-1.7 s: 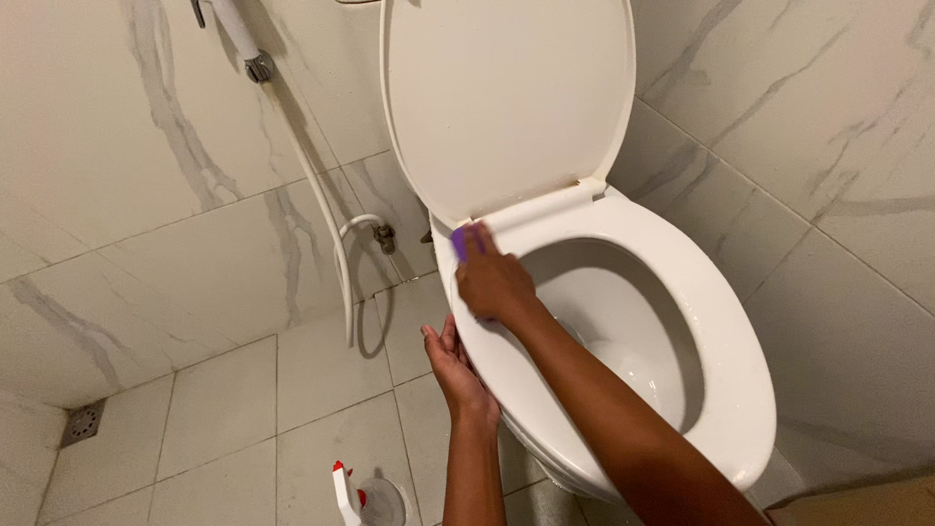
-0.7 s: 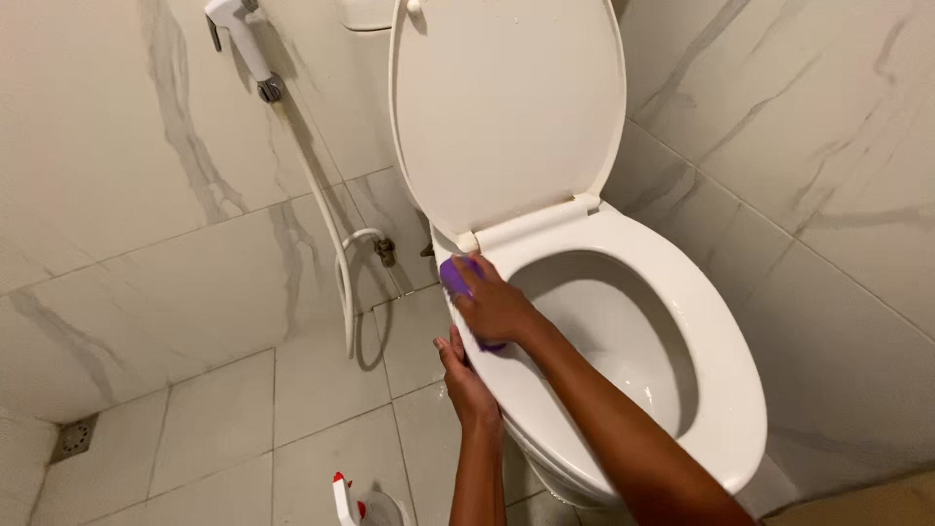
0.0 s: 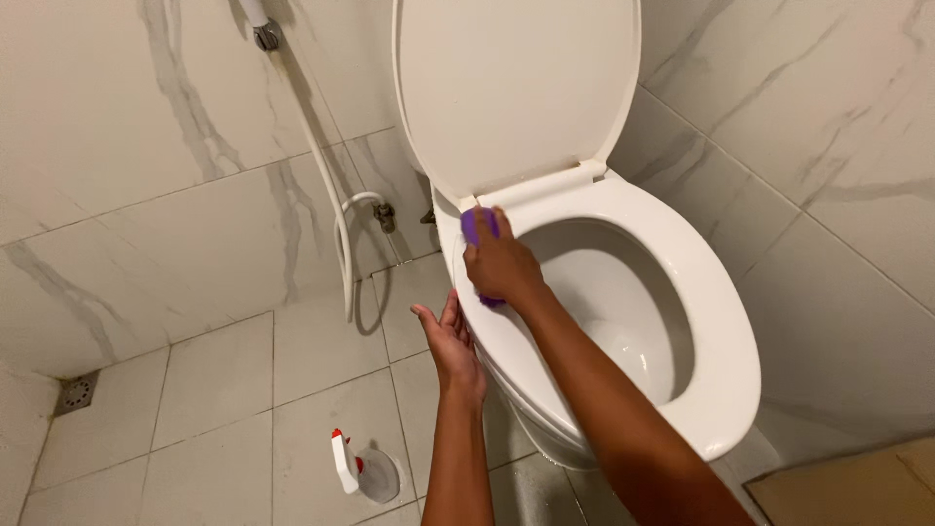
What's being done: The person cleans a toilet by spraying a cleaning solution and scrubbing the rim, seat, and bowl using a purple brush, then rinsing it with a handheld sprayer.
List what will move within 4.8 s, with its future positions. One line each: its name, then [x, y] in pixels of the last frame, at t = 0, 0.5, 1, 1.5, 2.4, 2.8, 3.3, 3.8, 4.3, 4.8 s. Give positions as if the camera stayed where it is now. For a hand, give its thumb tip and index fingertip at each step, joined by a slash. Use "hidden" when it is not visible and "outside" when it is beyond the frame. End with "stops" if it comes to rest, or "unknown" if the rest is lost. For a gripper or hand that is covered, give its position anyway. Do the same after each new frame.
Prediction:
purple scrub brush: [482, 240] [471, 273] [476, 303] [491, 337] [523, 366] [561, 357] [570, 366] [599, 385] [614, 399] [642, 419]
left hand: [407, 309]/[454, 289] [403, 312]/[453, 290] [410, 305]/[455, 286] [430, 309]/[463, 306] [477, 334]/[468, 333] [480, 339]/[470, 336] [489, 344]/[471, 341] [531, 345]/[456, 327] [556, 353]/[461, 317] [568, 361]/[475, 314]
right hand: [468, 250]/[472, 213] [471, 292]/[454, 252] [476, 311]/[469, 263] [494, 355]/[483, 298] [530, 383]/[523, 318] [559, 405]/[555, 330] [572, 417]/[564, 345] [592, 424]/[579, 358] [619, 448]/[603, 373] [649, 453]/[623, 379]

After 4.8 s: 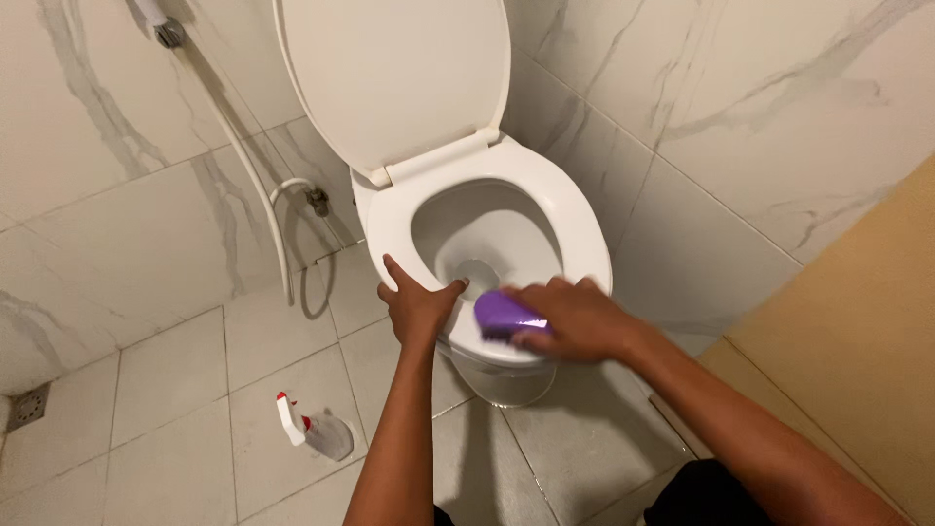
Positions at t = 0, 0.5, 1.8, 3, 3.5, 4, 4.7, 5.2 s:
purple scrub brush: [510, 317] [522, 334] [553, 280] [565, 223] [560, 199] [560, 170] [547, 157] [533, 152]
left hand: [461, 288]/[383, 261] [466, 286]/[394, 259] [472, 288]/[410, 258] [448, 274]/[382, 241] [449, 275]/[378, 270] stops
right hand: [512, 339]/[498, 291] [538, 350]/[519, 302] [551, 278]/[551, 259] [563, 242]/[569, 206] [560, 206]/[568, 168] [559, 181]/[568, 147] [541, 187]/[535, 149] [529, 175]/[523, 138]

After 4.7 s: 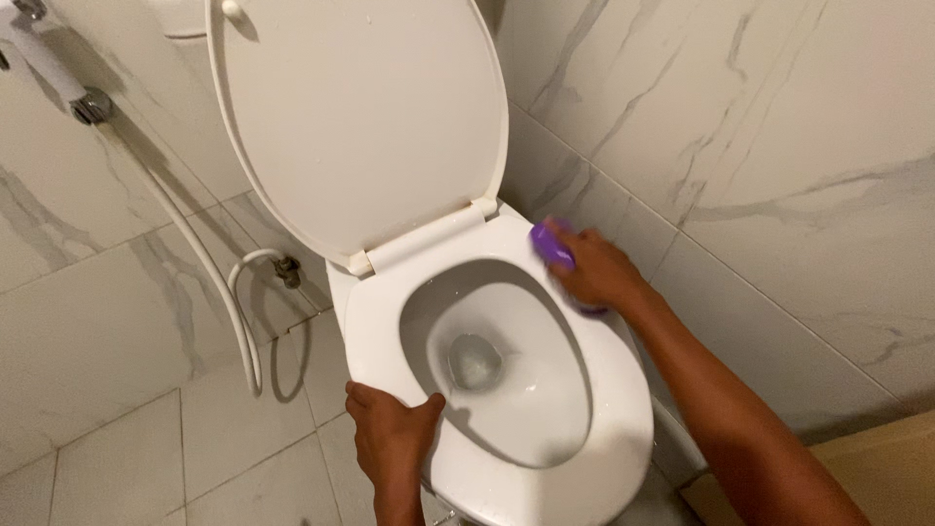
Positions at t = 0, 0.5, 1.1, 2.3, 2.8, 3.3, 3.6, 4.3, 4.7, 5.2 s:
purple scrub brush: [555, 250] [537, 243] [499, 221] [286, 426] [373, 427] [404, 456] stops
white handheld bidet sprayer: [39, 56] [39, 56] [39, 56] [39, 56] [39, 56] [39, 56] [39, 56] outside [69, 145] [478, 417]
left hand: [441, 395]/[346, 388] [440, 397]/[346, 388] [442, 396]/[350, 384] [235, 475]/[229, 466] [278, 450]/[276, 448] [156, 348]/[154, 342] [100, 172]/[80, 157] [98, 123]/[61, 89] [179, 238]/[159, 213] [426, 487]/[424, 478]
right hand: [547, 279]/[536, 230] [533, 264]/[522, 217] [495, 246]/[492, 199] [265, 465]/[268, 422] [354, 460]/[355, 428] [170, 307]/[189, 293] [51, 122]/[91, 95] outside [37, 163]/[82, 101] [441, 402]/[460, 377]

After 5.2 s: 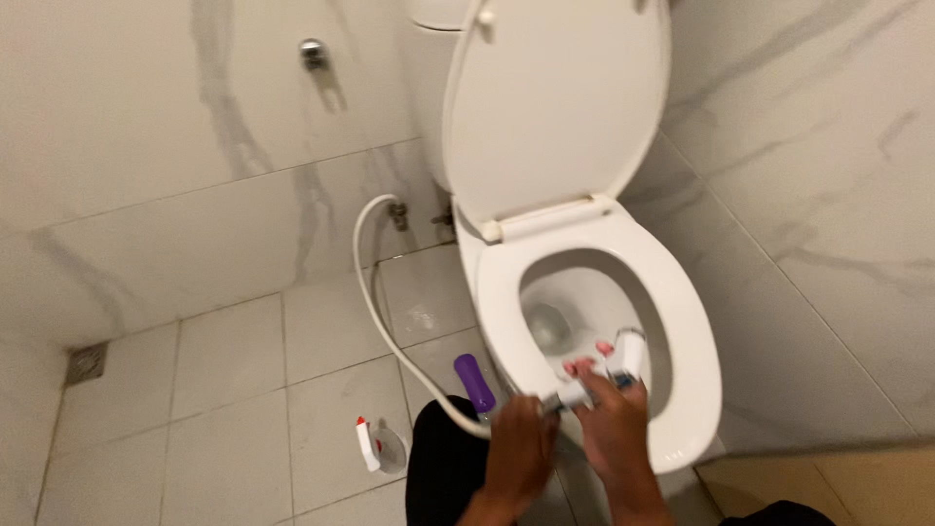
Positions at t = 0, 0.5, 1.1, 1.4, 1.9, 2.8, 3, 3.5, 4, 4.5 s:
white handheld bidet sprayer: [605, 376] [715, 454] [742, 445] [739, 433] [743, 466] [632, 482] [636, 480] [675, 449] [682, 445] [638, 478]
left hand: [551, 415]/[544, 408] [673, 518]/[660, 507] [709, 513]/[683, 505] [676, 482]/[669, 480] [669, 477]/[663, 479] [591, 459]/[569, 436] [594, 458]/[564, 434] [611, 457]/[571, 438] stops
right hand: [586, 360]/[598, 345] [694, 433]/[700, 455] [711, 437]/[715, 459] [713, 433]/[711, 451] [713, 461]/[713, 479] [617, 496]/[614, 502] [620, 493]/[621, 500] [648, 454]/[650, 466] [653, 451]/[655, 465] [623, 491]/[625, 501]

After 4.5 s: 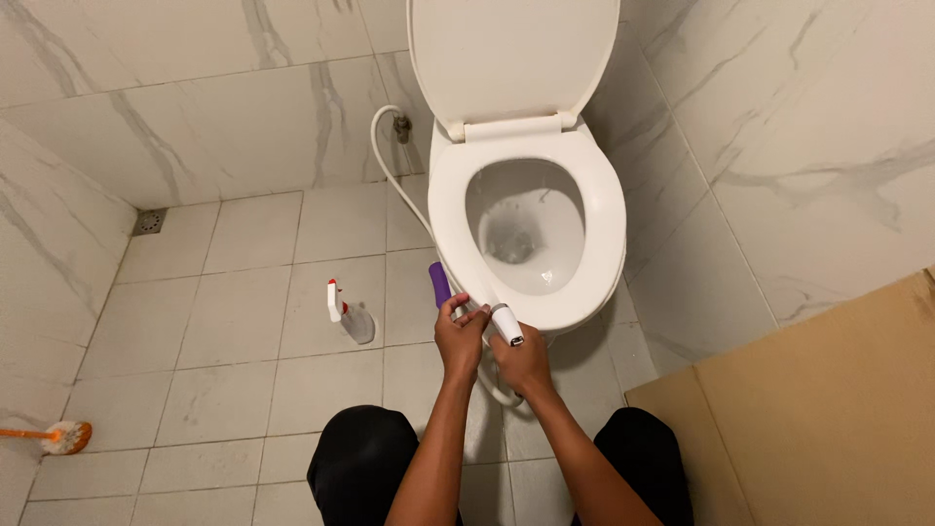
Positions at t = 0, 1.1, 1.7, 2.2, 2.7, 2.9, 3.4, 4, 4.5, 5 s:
white handheld bidet sprayer: [507, 327] [423, 212] [347, 52] outside outside stops
white toilet seat: [526, 228] [526, 228] [526, 228] [526, 228] [526, 228] [526, 228] [526, 228] [526, 228] [535, 159] [523, 1]
left hand: [486, 309]/[466, 294] [394, 249]/[400, 228] [330, 106]/[334, 94] outside outside [341, 16]/outside [445, 232]/[458, 211] [509, 322]/[503, 303] [510, 212]/[491, 204] outside
right hand: [495, 339]/[498, 350] [411, 242]/[417, 210] [328, 69]/[341, 59] outside outside outside [484, 227]/[477, 214] [551, 340]/[562, 324] [566, 207]/[585, 202] outside

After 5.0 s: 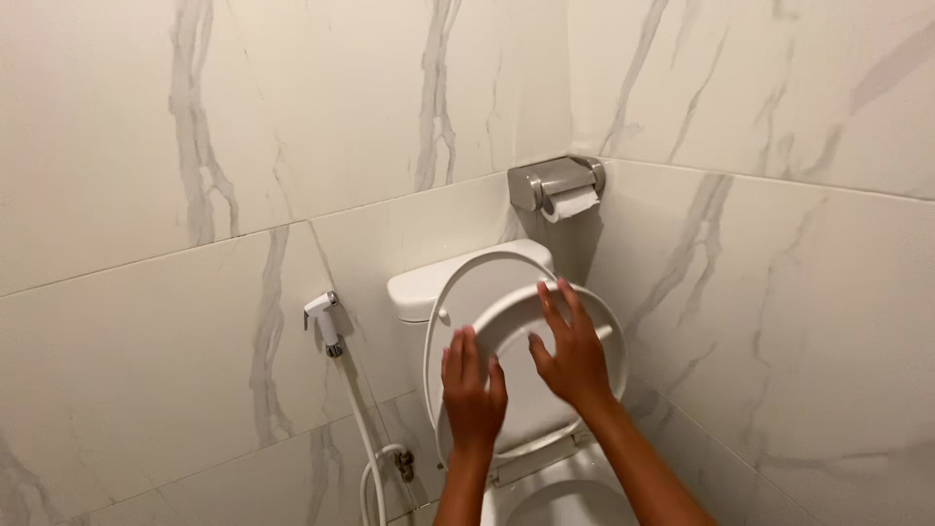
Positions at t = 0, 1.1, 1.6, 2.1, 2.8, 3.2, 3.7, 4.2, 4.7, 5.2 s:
purple scrub brush: outside outside outside outside outside outside [643, 469] [568, 384] [557, 405] [570, 415]
clear spray bottle with white and red trigger: outside outside outside outside [502, 505] [613, 481] [582, 378] [490, 362] [488, 432] [514, 448]
left hand: [490, 359]/[470, 329] outside outside outside [511, 460]/[502, 453] [632, 442]/[621, 433] [594, 333]/[584, 335] [497, 318]/[488, 314] [497, 377]/[488, 373] [530, 396]/[513, 392]
right hand: [535, 336]/[543, 282] outside/[435, 520] outside outside outside outside [651, 484]/[638, 477] [572, 404]/[563, 384] [557, 420]/[545, 400] [572, 424]/[562, 410]

